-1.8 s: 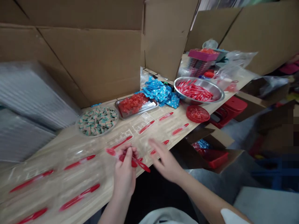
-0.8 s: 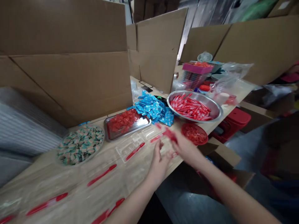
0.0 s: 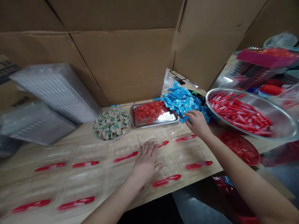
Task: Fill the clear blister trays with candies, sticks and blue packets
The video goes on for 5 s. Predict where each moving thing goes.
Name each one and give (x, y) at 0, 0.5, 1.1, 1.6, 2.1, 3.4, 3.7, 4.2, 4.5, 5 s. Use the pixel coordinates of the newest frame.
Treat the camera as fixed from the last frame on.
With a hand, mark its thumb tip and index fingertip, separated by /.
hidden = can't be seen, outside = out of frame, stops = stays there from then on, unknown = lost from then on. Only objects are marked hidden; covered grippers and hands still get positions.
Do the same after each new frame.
bunch of blue packets: hidden hidden hidden (172, 124) (150, 152) (150, 170) (143, 166) (130, 176) (116, 184) (95, 184)
blue packet: hidden hidden hidden hidden (192, 131) (175, 129) stops
blue packet: hidden hidden hidden hidden hidden hidden (153, 155) (149, 140) stops
blue packet: hidden hidden hidden hidden hidden hidden hidden (137, 162) (156, 164) (150, 168)
left hand: (162, 164)/(158, 144) (143, 168)/(145, 150) (147, 157)/(151, 147) (173, 118)/(172, 116) (153, 145)/(153, 145) (156, 167)/(151, 163) (148, 163)/(145, 159) (140, 171)/(140, 165) (126, 176)/(125, 172) (106, 172)/(105, 169)
right hand: (186, 118)/(183, 114) (190, 116)/(184, 108) (195, 99)/(191, 95) (176, 124)/(175, 121) (194, 130)/(196, 127) (190, 153)/(188, 153) (155, 151)/(152, 145) (143, 159)/(144, 157) (162, 162)/(161, 159) (125, 147)/(127, 150)

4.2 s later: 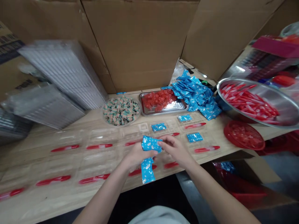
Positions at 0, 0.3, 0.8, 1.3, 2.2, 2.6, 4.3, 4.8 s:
bunch of blue packets: (149, 156) (135, 162) (116, 162) (110, 175) (63, 170) (53, 160) hidden hidden
blue packet: (152, 144) (168, 148) (163, 151) stops
blue packet: hidden hidden (137, 135) (132, 131) stops
blue packet: hidden hidden hidden (123, 152) (131, 156) stops
blue packet: hidden hidden hidden hidden (75, 173) (77, 164) (94, 161) (94, 161)
left hand: (159, 151)/(156, 147) (145, 155)/(142, 153) (126, 152)/(123, 150) (123, 166)/(123, 157) (64, 155)/(65, 153) (57, 152)/(59, 153) unknown
right hand: (161, 141)/(159, 140) (175, 145)/(173, 144) (140, 132)/(141, 135) (116, 150)/(120, 151) (100, 131)/(100, 132) (71, 161)/(74, 157) (191, 109)/(192, 107) unknown

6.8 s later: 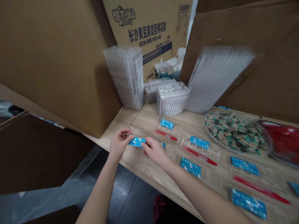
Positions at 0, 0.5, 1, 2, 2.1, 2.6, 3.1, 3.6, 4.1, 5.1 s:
blue packet: (137, 142) (137, 137) (137, 133) stops
stack of green and beige wrapped candies: hidden hidden hidden hidden hidden (238, 124) (250, 124) (245, 124) (242, 124) (247, 122)
right hand: (142, 145)/(143, 148) (208, 191)/(202, 192) (291, 172)/(282, 166) (257, 124)/(257, 126) (257, 123)/(255, 125) (258, 128)/(259, 129) (263, 121)/(263, 126) (256, 125)/(254, 125) (249, 126)/(250, 125) (265, 122)/(258, 123)

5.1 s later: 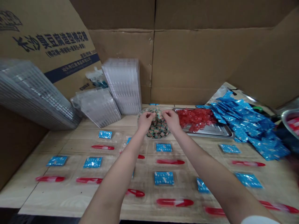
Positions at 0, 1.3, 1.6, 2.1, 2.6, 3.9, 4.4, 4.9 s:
stack of green and beige wrapped candies: (155, 114) (156, 119) (157, 117) (159, 121) (158, 120) (144, 124) (152, 126) (155, 127)
left hand: (155, 113)/(154, 114) (157, 117)/(156, 117) (157, 117)/(157, 115) (158, 122)/(157, 119) (158, 121)/(157, 118) (146, 122)/(144, 121) (154, 131)/(158, 126) (157, 124)/(157, 125)
right hand: (162, 112)/(162, 113) (159, 114)/(159, 115) (162, 114)/(161, 115) (162, 120)/(163, 121) (159, 119)/(159, 119) (158, 131)/(158, 130) (163, 122)/(162, 121) (156, 126)/(159, 126)

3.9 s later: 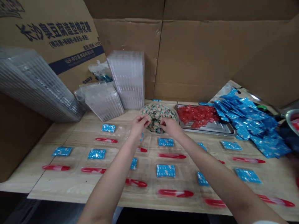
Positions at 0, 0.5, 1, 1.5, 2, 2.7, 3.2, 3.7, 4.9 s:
stack of green and beige wrapped candies: (148, 119) (156, 121) (159, 122) (153, 120) (166, 126) (171, 133) (177, 138) (185, 138) (180, 142)
left hand: (149, 116)/(148, 116) (158, 126)/(162, 121) (161, 119)/(160, 120) (152, 121)/(151, 116) (163, 126)/(162, 122) (168, 132)/(169, 130) (176, 136)/(172, 136) (170, 151)/(172, 146) (172, 148)/(176, 145)
right hand: (161, 126)/(161, 125) (167, 118)/(166, 116) (161, 121)/(163, 121) (164, 113)/(163, 114) (168, 129)/(164, 124) (173, 136)/(171, 132) (177, 141)/(176, 131) (185, 139)/(185, 135) (188, 142)/(184, 142)

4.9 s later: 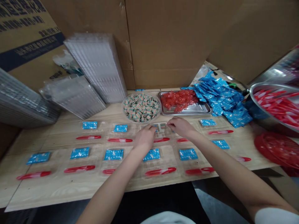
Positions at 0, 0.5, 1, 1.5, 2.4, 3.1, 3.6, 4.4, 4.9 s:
stack of green and beige wrapped candies: hidden hidden hidden (144, 107) (145, 103) (144, 101) (139, 100) (144, 98) (139, 98)
left hand: (155, 133)/(159, 130) (157, 131)/(162, 127) (149, 133)/(153, 130) (146, 106)/(144, 104) (145, 104)/(144, 101) (141, 102)/(141, 99) (141, 98)/(141, 98) (144, 99)/(144, 95) (141, 98)/(141, 95)
right hand: (170, 125)/(167, 126) (166, 126)/(164, 127) (155, 108)/(155, 109) (153, 101)/(154, 103) (148, 103)/(146, 101) (148, 100)/(145, 97) (148, 104)/(146, 104) (150, 101)/(150, 99) (154, 96)/(155, 97)

